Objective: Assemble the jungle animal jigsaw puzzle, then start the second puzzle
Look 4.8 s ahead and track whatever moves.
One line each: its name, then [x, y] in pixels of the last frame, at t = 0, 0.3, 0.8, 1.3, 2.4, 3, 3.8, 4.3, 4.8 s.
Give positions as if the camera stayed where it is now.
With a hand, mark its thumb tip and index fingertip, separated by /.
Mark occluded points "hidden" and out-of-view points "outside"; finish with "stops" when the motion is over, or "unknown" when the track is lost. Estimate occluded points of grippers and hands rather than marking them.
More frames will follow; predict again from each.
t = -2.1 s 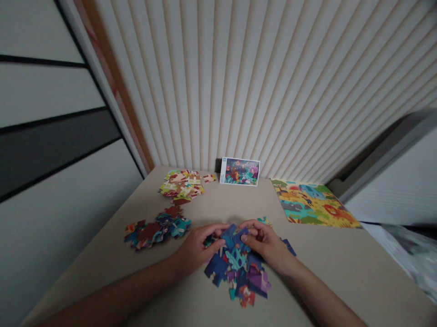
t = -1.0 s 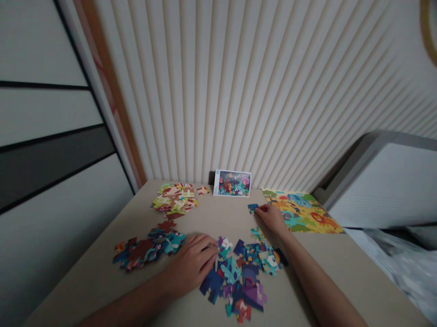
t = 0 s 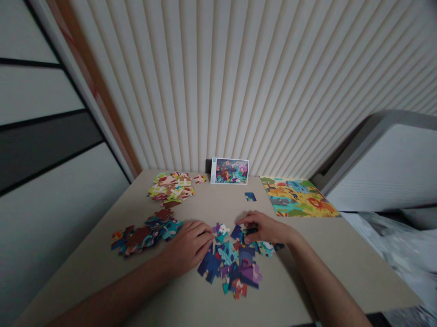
dark blue corner puzzle piece: [209, 266] [209, 266] [209, 266] [210, 264] [211, 199] stops
dark blue edge puzzle piece: [237, 233] [239, 231] [243, 218] [238, 229] stops
red and pink puzzle piece: [239, 289] [239, 289] [239, 289] [239, 289] [239, 289] [239, 289] [239, 289] [241, 285] [245, 273]
left hand: [210, 242]/[215, 242] [210, 242]/[216, 241] [207, 277]/[217, 254] [208, 278]/[216, 257] [209, 205]/[209, 202] [209, 204]/[212, 201] [184, 294]/[198, 274] [223, 315]/[239, 294] [236, 312]/[244, 280]
right hand: [245, 244]/[237, 227] [242, 238]/[241, 225] [246, 218]/[245, 213] [241, 231]/[243, 228] [251, 209]/[248, 202] [253, 212]/[249, 204] [281, 250]/[272, 238] [288, 253]/[282, 240] [275, 254]/[268, 243]

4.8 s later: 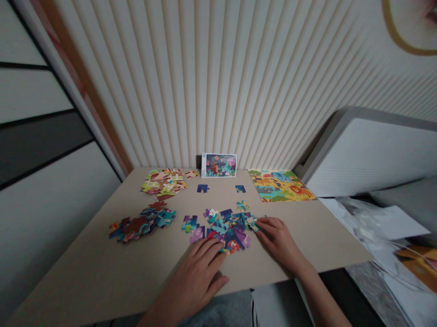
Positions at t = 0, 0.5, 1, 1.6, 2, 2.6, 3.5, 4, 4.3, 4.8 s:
purple puzzle piece: [241, 239] [239, 238] [257, 231] [266, 226] stops
red and pink puzzle piece: [233, 246] [232, 250] [228, 252] [236, 246] hidden hidden [261, 233] stops
teal puzzle piece with white fish: [252, 223] [261, 222] stops
teal and crimson puzzle piece: hidden hidden hidden hidden hidden hidden [215, 237] [208, 244] [204, 235] hidden
left hand: [225, 277]/[232, 252] [228, 282]/[238, 256] [224, 276]/[234, 261] [228, 279]/[236, 251] [226, 275]/[229, 253] [224, 271]/[228, 252] [206, 271]/[217, 248] [202, 262]/[213, 245] [199, 255]/[202, 234] [202, 263]/[214, 244]
right hand: [259, 231]/[254, 224] [252, 243]/[247, 229] [263, 239]/[261, 226] [243, 254]/[237, 238] [251, 250]/[245, 238] [248, 251]/[239, 239] [239, 264]/[229, 253] [232, 248]/[226, 235] [232, 254]/[225, 242] [247, 243]/[240, 231]

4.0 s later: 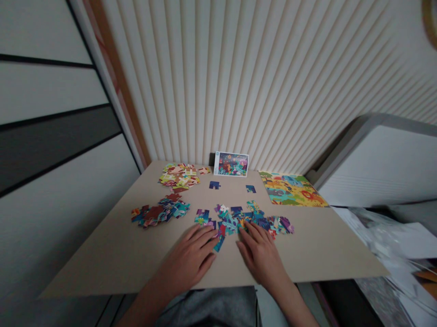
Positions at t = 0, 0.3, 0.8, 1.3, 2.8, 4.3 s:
purple puzzle piece: [286, 225] [286, 225] [286, 225] [286, 225] [312, 230] [315, 228]
red and pink puzzle piece: [272, 233] [272, 233] [272, 233] [272, 233] [272, 233] [288, 237]
teal and crimson puzzle piece: [220, 238] [216, 229] hidden hidden hidden hidden
left hand: [213, 255]/[224, 240] [210, 247]/[214, 228] [213, 256]/[225, 239] stops
right hand: [242, 245]/[237, 232] [241, 251]/[235, 239] [257, 242]/[250, 230] [257, 248]/[251, 237] [312, 238]/[311, 230] [292, 239]/[288, 226]

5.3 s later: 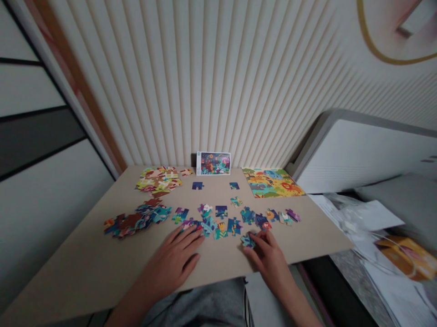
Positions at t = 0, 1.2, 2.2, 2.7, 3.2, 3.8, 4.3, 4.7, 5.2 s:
blue leaf-patterned puzzle piece: [248, 241] [245, 245] [231, 241] [252, 233] stops
teal and crimson puzzle piece: hidden hidden [197, 230] [198, 236] [196, 243] stops
left hand: [196, 255]/[208, 239] [197, 255]/[208, 239] [197, 256]/[206, 245] [198, 267]/[207, 262] [195, 286]/[191, 288] [155, 251]/[161, 248] stops
right hand: [248, 248]/[248, 237] [251, 254]/[244, 234] [243, 232]/[243, 234] [261, 225]/[260, 222] [259, 228]/[258, 224] stops

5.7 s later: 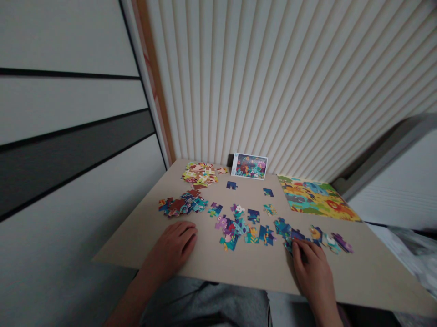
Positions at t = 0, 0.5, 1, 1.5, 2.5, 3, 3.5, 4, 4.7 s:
turquoise seaweed puzzle piece: [240, 227] [240, 227] [240, 227] [239, 226] [211, 256] [215, 254] stops
left hand: [193, 238]/[198, 234] [194, 238]/[198, 234] [194, 237]/[198, 234] [194, 237]/[198, 234] [197, 262]/[213, 257] [191, 258]/[214, 251] stops
right hand: [292, 246]/[293, 242] [292, 246]/[293, 242] [293, 245]/[293, 242] [248, 238]/[241, 225] [221, 269]/[217, 254] [233, 254]/[227, 237] [234, 250]/[229, 234] [296, 268]/[288, 256] [262, 253]/[255, 242]

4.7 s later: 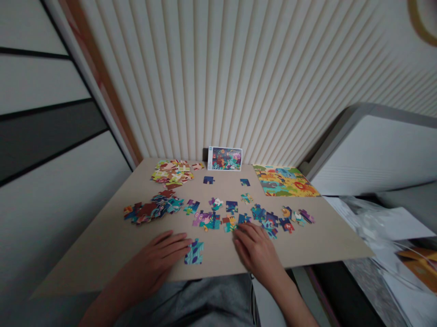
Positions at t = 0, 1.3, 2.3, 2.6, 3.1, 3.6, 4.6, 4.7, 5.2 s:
yellow and turquoise puzzle piece: [247, 198] [247, 198] [247, 198] [247, 198] [247, 198] [246, 199] [258, 244] stops
teal and crimson puzzle piece: [214, 222] [214, 222] [214, 222] [214, 222] [214, 222] [214, 222] [214, 222] [219, 223] [225, 222]
left hand: [169, 260]/[193, 251] [170, 260]/[193, 250] [170, 260]/[192, 250] [170, 260]/[193, 251] [170, 260]/[193, 252] [168, 261]/[194, 252] [204, 229]/[208, 221] [208, 231]/[212, 224] [219, 227]/[225, 209]
right hand: [240, 240]/[233, 232] [301, 236]/[299, 229] [304, 225]/[302, 217] [267, 218]/[264, 210] [264, 211]/[264, 204] [248, 205]/[246, 196] [273, 228]/[267, 215] [278, 228]/[271, 216] [285, 228]/[282, 213]

